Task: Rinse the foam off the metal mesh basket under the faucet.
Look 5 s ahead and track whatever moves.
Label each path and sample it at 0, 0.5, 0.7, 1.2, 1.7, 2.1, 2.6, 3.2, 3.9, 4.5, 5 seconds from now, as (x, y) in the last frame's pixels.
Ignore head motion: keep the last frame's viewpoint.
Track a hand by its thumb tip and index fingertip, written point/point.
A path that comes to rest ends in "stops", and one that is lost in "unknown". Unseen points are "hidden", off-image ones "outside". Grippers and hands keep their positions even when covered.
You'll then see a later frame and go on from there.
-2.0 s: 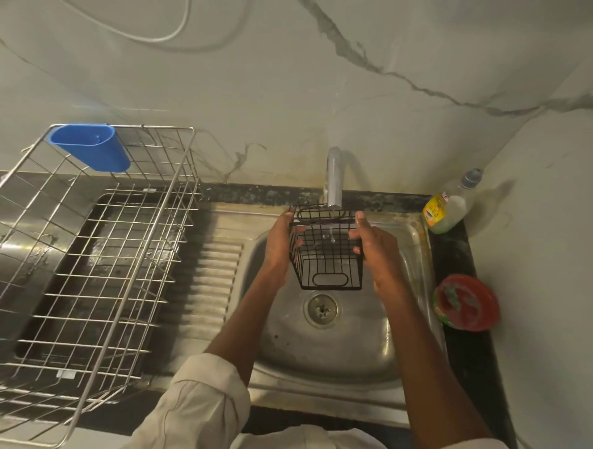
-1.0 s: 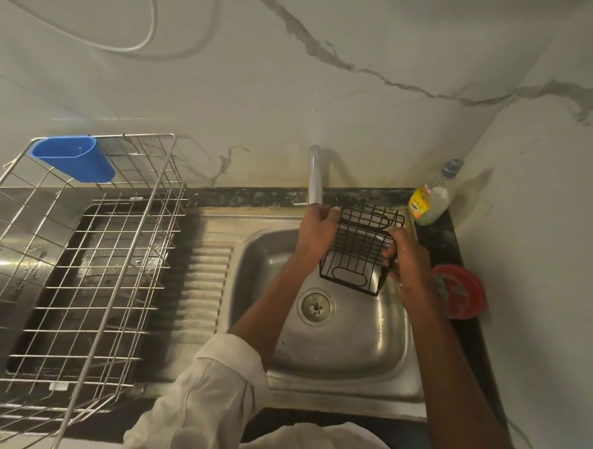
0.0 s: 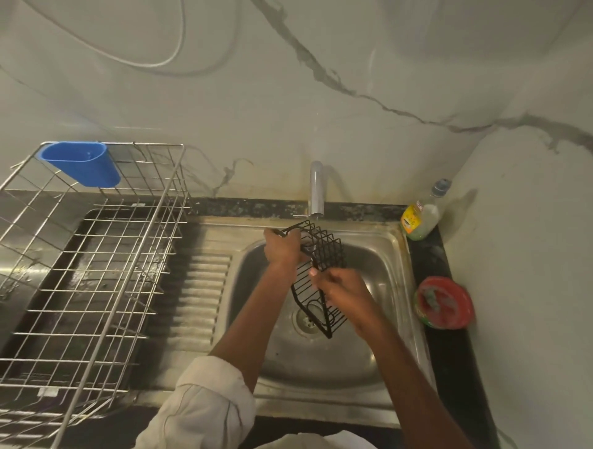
black wire mesh basket: (317, 276) (319, 266) (320, 270) (320, 285) (317, 278) (306, 265) (309, 273) (312, 278) (327, 281) (332, 286) (343, 275)
left hand: (296, 235)/(282, 233) (307, 233)/(297, 220) (308, 231)/(301, 225) (314, 249)/(310, 233) (307, 236)/(315, 226) (286, 219)/(293, 214) (273, 216)/(283, 224) (290, 234)/(288, 245) (308, 235)/(304, 248) (312, 241)/(305, 254) (324, 213)/(323, 228)
right hand: (310, 271)/(313, 287) (309, 278)/(306, 273) (306, 275)/(303, 267) (313, 306)/(306, 290) (341, 228)/(339, 230) (325, 250)/(326, 227) (329, 224)/(321, 238) (332, 239)/(338, 250) (349, 242)/(354, 255) (356, 251)/(357, 262) (348, 275)/(380, 247)

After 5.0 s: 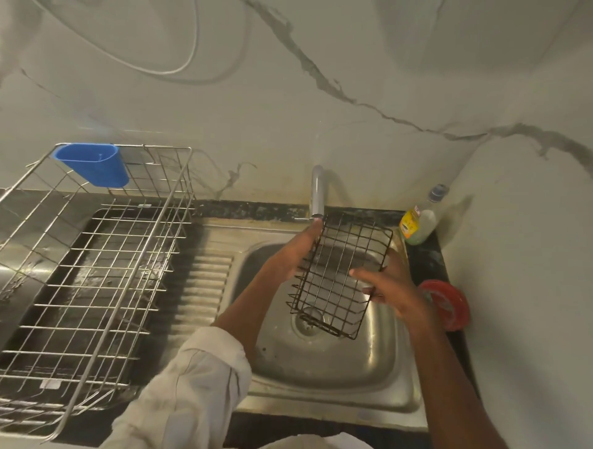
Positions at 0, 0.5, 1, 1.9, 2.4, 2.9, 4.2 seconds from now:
black wire mesh basket: (341, 276) (345, 259) (318, 258) (325, 258) (329, 263) (340, 264) (268, 287)
left hand: (323, 215)/(323, 230) (329, 208)/(336, 229) (327, 228)/(313, 223) (320, 255)/(326, 221) (309, 235)/(311, 224) (323, 231)/(325, 225) (270, 287)/(239, 265)
right hand: (346, 275)/(378, 249) (358, 268)/(361, 254) (326, 273)/(319, 263) (344, 253)/(361, 213) (365, 251)/(359, 231) (349, 264)/(371, 237) (286, 217)/(286, 223)

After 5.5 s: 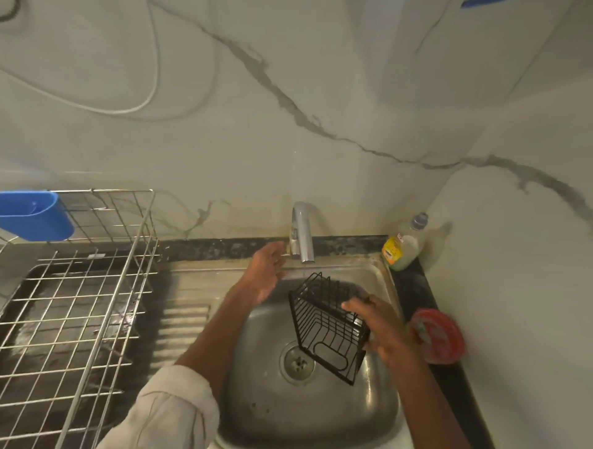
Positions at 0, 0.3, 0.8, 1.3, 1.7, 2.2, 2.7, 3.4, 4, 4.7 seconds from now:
black wire mesh basket: (330, 326) (328, 330) (312, 319) (331, 319) (323, 327) (293, 341) (315, 338) (317, 365) (319, 359) (306, 357)
left hand: (283, 247)/(290, 244) (278, 244)/(282, 248) (290, 250)/(307, 264) (289, 299)/(290, 316) (285, 291)/(289, 308) (247, 308)/(259, 308) (258, 327)/(259, 323) (254, 237)/(275, 253) (257, 306)/(271, 322) (240, 341)/(253, 336)
right hand: (340, 305)/(345, 298) (341, 308)/(344, 308) (315, 283)/(312, 295) (351, 280)/(354, 287) (343, 345)/(346, 317) (344, 355)/(310, 329) (349, 339)/(360, 318) (344, 344)/(360, 309) (366, 331)/(366, 332) (371, 354)/(366, 339)

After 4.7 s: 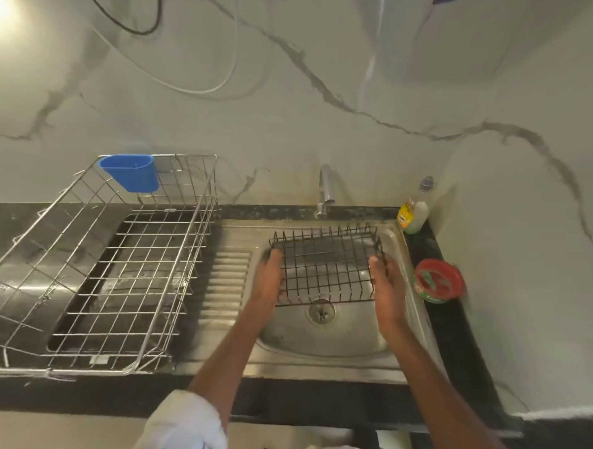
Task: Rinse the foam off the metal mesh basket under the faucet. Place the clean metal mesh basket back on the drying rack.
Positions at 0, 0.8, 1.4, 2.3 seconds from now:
black wire mesh basket: (325, 265) (325, 280) (300, 247) (128, 219)
left hand: (277, 251)/(286, 258) (284, 262)/(283, 255) (262, 237)/(271, 220) (89, 223)/(101, 229)
right hand: (373, 256)/(370, 249) (378, 273)/(370, 275) (371, 205)/(362, 215) (132, 195)/(166, 183)

